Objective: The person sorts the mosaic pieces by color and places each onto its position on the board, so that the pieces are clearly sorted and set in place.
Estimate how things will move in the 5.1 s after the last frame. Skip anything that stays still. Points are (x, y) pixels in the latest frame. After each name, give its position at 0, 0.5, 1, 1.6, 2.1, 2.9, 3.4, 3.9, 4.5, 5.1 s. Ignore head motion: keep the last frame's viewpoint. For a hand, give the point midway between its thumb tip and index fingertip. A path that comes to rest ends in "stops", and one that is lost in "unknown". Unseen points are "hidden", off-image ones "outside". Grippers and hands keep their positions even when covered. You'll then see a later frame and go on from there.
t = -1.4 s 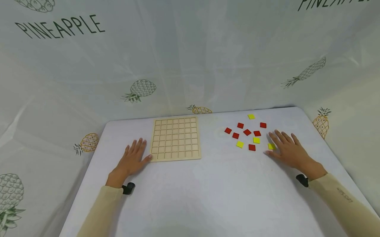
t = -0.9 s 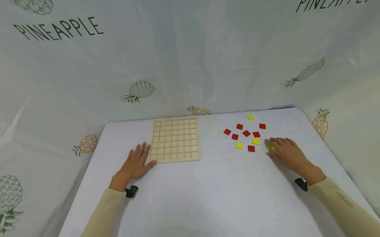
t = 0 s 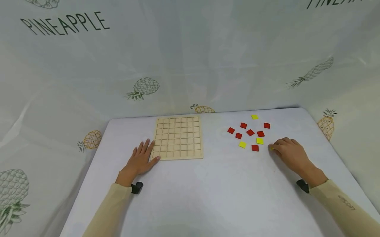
yellow square mosaic tile: (273, 148) (263, 142) (229, 141) (191, 140) (171, 140) (160, 140) stops
right hand: (277, 152) (268, 146) (241, 141) (190, 140) (169, 140) (159, 141) (157, 142) (162, 146) (180, 146) (213, 145)

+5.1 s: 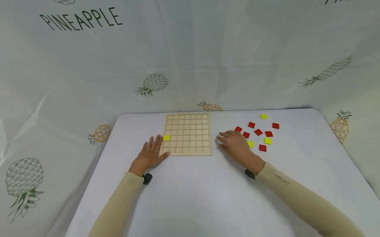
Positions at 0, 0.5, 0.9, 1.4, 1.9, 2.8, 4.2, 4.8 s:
yellow square mosaic tile: (251, 144) (251, 145) (251, 146) (248, 146) (242, 145) (214, 140) (177, 139) (172, 138)
right hand: (220, 143) (245, 145) (252, 148) (251, 148) (245, 147) (216, 140) (175, 138) (172, 137)

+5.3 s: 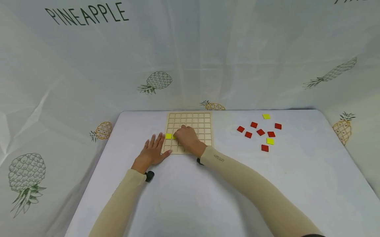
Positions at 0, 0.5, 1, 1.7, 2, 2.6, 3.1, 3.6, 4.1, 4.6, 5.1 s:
yellow square mosaic tile: (271, 141) (271, 141) (271, 141) (271, 141) (271, 141) (271, 141) (271, 143) (272, 143) (271, 141) (257, 137) (232, 135)
right hand: (177, 139) (181, 143) (203, 141) (233, 144) (247, 142) (271, 144) (272, 146) (273, 147) (274, 145) (260, 139) (233, 135)

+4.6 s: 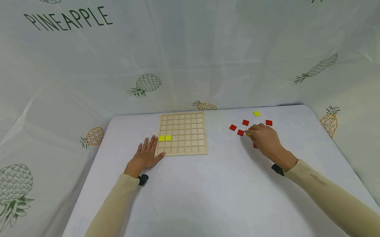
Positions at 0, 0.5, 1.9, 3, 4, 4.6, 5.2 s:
yellow square mosaic tile: (248, 134) (224, 134) (177, 135) (173, 138) stops
right hand: (251, 136) (225, 134) (176, 137) (175, 141) (226, 126) (253, 120) (257, 116)

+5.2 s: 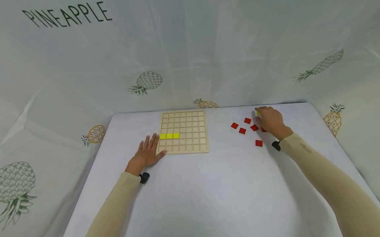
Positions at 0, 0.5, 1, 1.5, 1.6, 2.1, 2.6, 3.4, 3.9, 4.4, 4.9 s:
yellow square mosaic tile: (258, 114) (258, 112) (257, 114) (247, 117) (241, 119) (211, 130) (193, 134) (183, 134) stops
right hand: (259, 115) (263, 115) (262, 116) (250, 119) (244, 120) (212, 131) (193, 135) (183, 136) (183, 136) (186, 138) (194, 139)

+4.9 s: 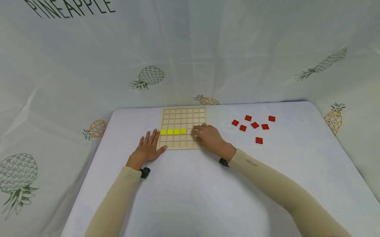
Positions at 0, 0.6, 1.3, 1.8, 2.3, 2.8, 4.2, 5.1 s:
red square mosaic tile: (259, 140) (259, 140) (259, 142) (257, 144) (246, 143) (225, 142) (172, 138) (161, 138)
right hand: (195, 135) (231, 137) (260, 143) (262, 146) (251, 144) (228, 143) (170, 139) (159, 138)

